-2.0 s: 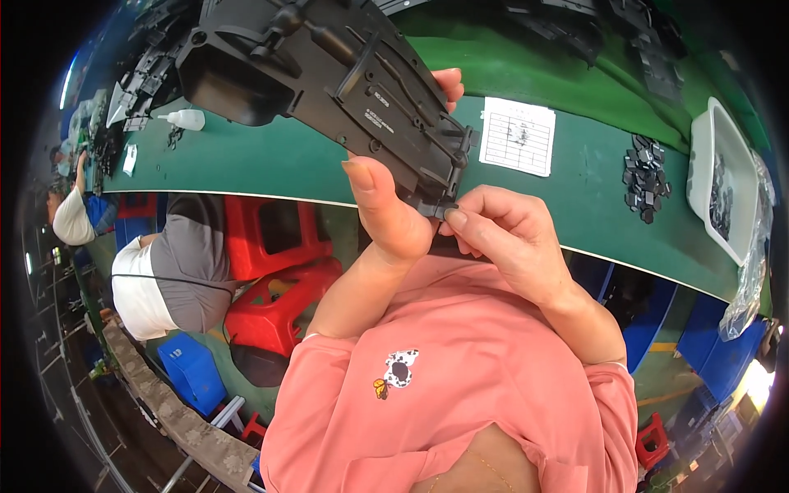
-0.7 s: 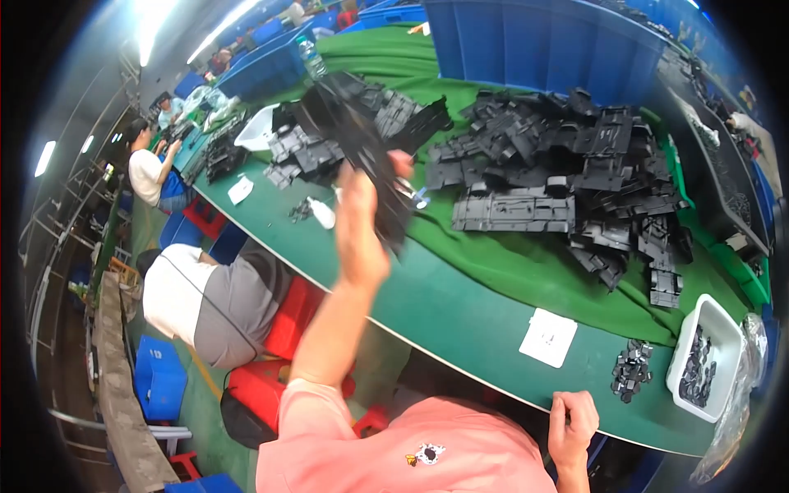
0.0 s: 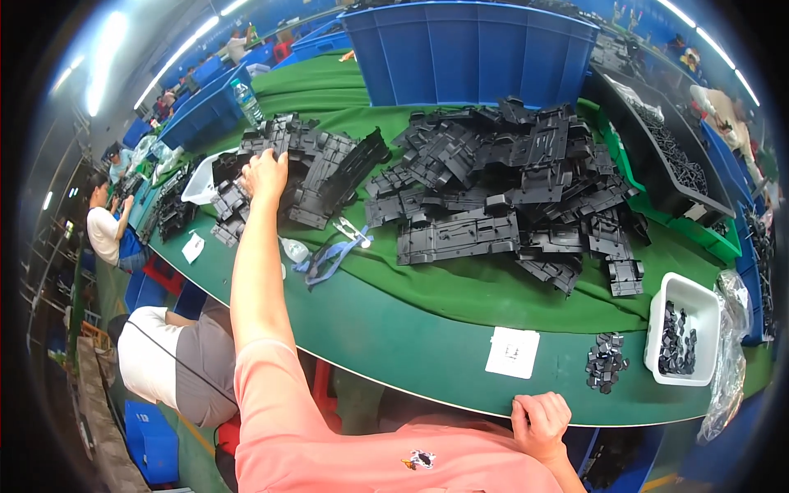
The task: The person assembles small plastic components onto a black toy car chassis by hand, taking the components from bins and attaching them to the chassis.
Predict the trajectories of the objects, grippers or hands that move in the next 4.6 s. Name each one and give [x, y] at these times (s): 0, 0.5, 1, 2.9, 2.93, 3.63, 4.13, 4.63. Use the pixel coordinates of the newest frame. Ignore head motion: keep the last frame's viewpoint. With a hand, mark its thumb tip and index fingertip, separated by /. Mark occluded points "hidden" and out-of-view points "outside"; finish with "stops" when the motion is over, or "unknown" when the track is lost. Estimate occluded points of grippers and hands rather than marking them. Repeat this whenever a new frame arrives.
black toy car chassis: [359, 165] [359, 165] [364, 154] [343, 165] [345, 165] [243, 99] [241, 151] [255, 141]
left hand: [285, 155]/[269, 151] [396, 177]/[394, 153] [363, 158]/[364, 143] [380, 185]/[356, 172] [386, 186]/[362, 172] [270, 112]/[252, 92] [268, 145]/[248, 133] [261, 145]/[241, 132]
right hand: [520, 403]/[522, 403] [513, 405]/[518, 402] [509, 406]/[516, 406] [529, 395]/[531, 394] [531, 396]/[532, 395] [533, 393]/[534, 391] [527, 401]/[532, 399] [520, 398]/[525, 396]

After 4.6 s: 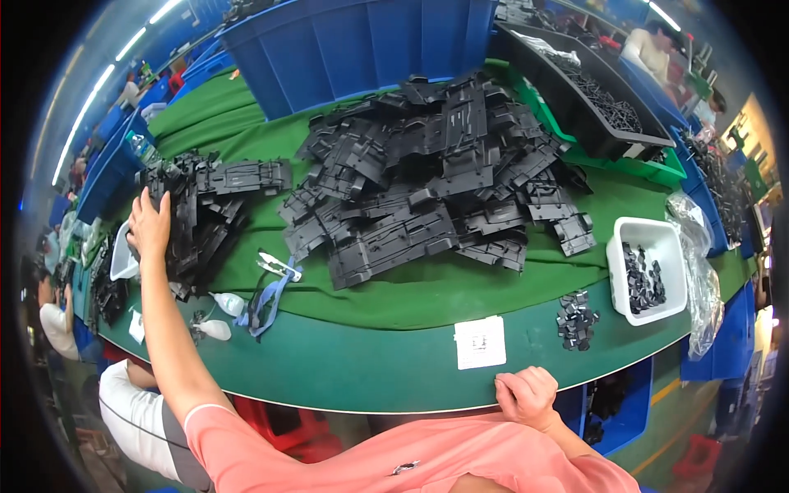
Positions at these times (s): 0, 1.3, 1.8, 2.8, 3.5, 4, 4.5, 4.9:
black toy car chassis: [157, 197] [145, 234] [145, 234] hidden hidden hidden hidden hidden
black toy car chassis: [465, 127] [474, 109] [523, 186] [433, 378] [394, 367] stops
small black plastic clip: hidden hidden hidden hidden [583, 344] [553, 356] [505, 352] [485, 343]
left hand: [164, 197]/[143, 189] [487, 119]/[433, 90] [499, 245]/[475, 152] [358, 375]/[422, 317] [334, 361]/[379, 316] [332, 361]/[385, 318] [330, 360]/[392, 320] [339, 359]/[394, 319]
right hand: [500, 382]/[504, 380] [492, 391]/[497, 390] [510, 402]/[512, 400] [533, 395]/[528, 374] [583, 350]/[587, 340] [560, 353]/[557, 350] [514, 350]/[510, 344] [497, 343]/[497, 337]

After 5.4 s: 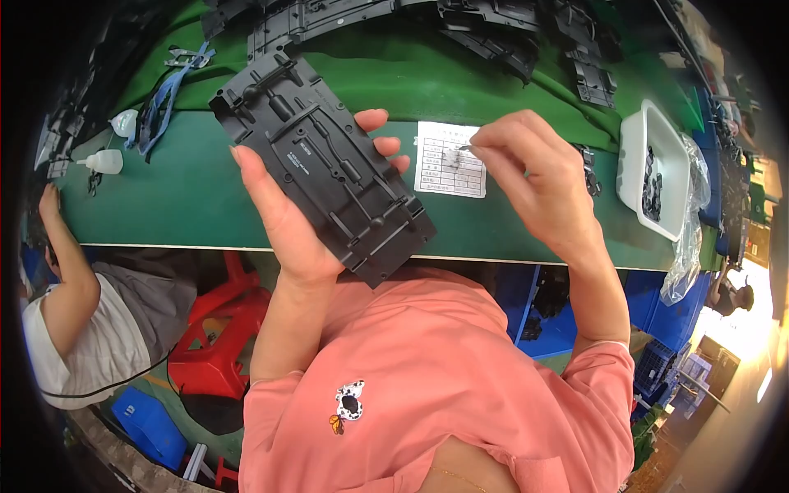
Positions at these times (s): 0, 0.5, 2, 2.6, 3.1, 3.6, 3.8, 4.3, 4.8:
black toy car chassis: hidden hidden [300, 179] [299, 186] [296, 191] [300, 241] [319, 245] [327, 245] [311, 237]
small black plastic clip: [465, 148] [457, 156] [434, 226] [431, 229] [429, 229] [429, 246] [430, 241] [426, 238] [424, 236]
right hand: [485, 156]/[484, 146] [475, 158]/[477, 153] [462, 245]/[458, 236] [455, 255]/[447, 239] [456, 259]/[447, 238] [447, 256]/[441, 261] stops

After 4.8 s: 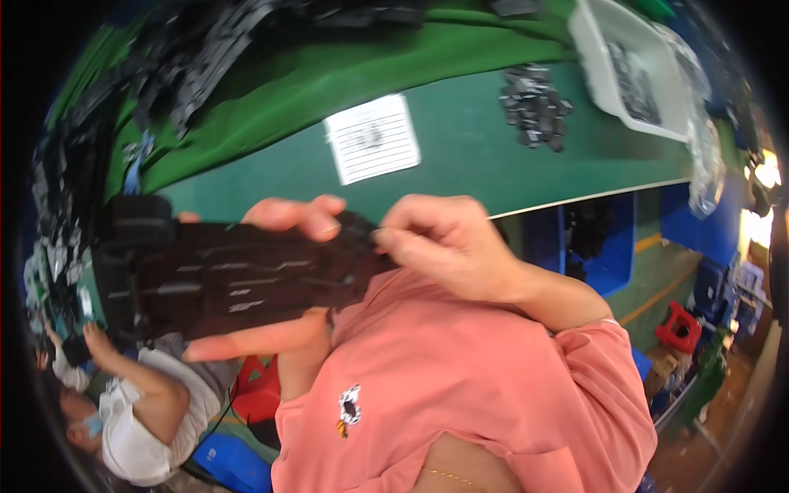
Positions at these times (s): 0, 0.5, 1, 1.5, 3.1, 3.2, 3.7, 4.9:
black toy car chassis: [234, 274] [236, 229] [241, 219] [243, 209] [241, 205] [241, 205] hidden [261, 202]
small black plastic clip: hidden [522, 141] [521, 143] [389, 129] [377, 134] [377, 134] [378, 133] [358, 268]
left hand: [194, 364]/[179, 208] [167, 295]/[183, 173] [170, 279]/[200, 163] [178, 254]/[228, 147] [182, 249]/[239, 146] [182, 249]/[239, 146] unknown
right hand: [385, 239]/[387, 247] [532, 153]/[532, 142] [529, 149]/[536, 136] [421, 127]/[406, 117] [395, 138]/[391, 121] [395, 138]/[391, 121] [398, 138]/[394, 125] [389, 261]/[367, 271]

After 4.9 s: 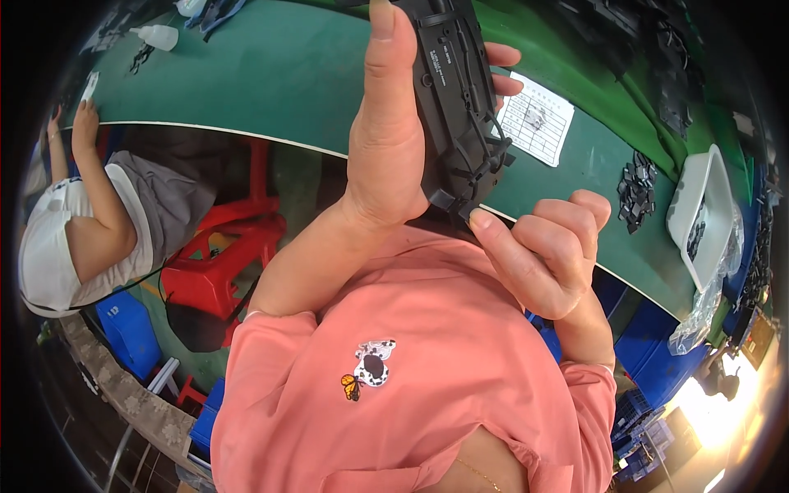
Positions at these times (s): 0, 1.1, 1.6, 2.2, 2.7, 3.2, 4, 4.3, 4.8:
black toy car chassis: [450, 80] [475, 101] [449, 62] [486, 80] [489, 83] [482, 65] [464, 75] [457, 64] [419, 17]
left hand: [343, 10]/[483, 30] [395, 10]/[492, 41] [344, 77]/[496, 34] [382, 131]/[525, 45] [370, 137]/[527, 49] [343, 103]/[522, 42] [307, 168]/[482, 20] [311, 146]/[470, 11] unknown
right hand: [487, 224]/[486, 221] [486, 244]/[483, 229] [493, 221]/[488, 213] [488, 211]/[477, 229] [489, 212]/[478, 229] [489, 209]/[479, 229] [482, 211]/[469, 228] [489, 211]/[472, 223] [490, 219]/[474, 227]

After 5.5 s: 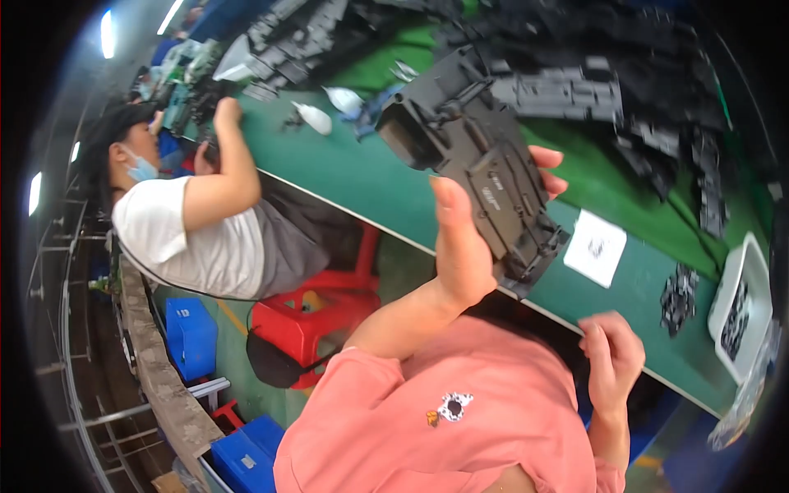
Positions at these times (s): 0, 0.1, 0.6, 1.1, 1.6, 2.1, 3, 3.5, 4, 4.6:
black toy car chassis: [481, 173] [418, 113] outside [298, 10] [297, 11] [308, 4] [308, 4] [308, 4] [308, 4] hidden
black toy car chassis: hidden hidden [637, 25] [637, 25] [637, 25] [637, 25] [656, 57] outside [649, 32] [622, 214]
left hand: [413, 174]/[531, 142] [355, 112]/[475, 84] outside [333, 12]/outside [334, 5]/outside outside [601, 29]/[623, 23] outside [579, 53]/[579, 28] [494, 182]/[565, 159]
right hand: [590, 329]/[585, 329] [606, 330]/[603, 328] [598, 323]/[603, 319] [601, 322]/[603, 319] [597, 321]/[603, 316] [658, 349]/[659, 295] [570, 393]/[548, 373] [574, 343]/[581, 334] [544, 358]/[538, 346] [604, 301]/[587, 283]

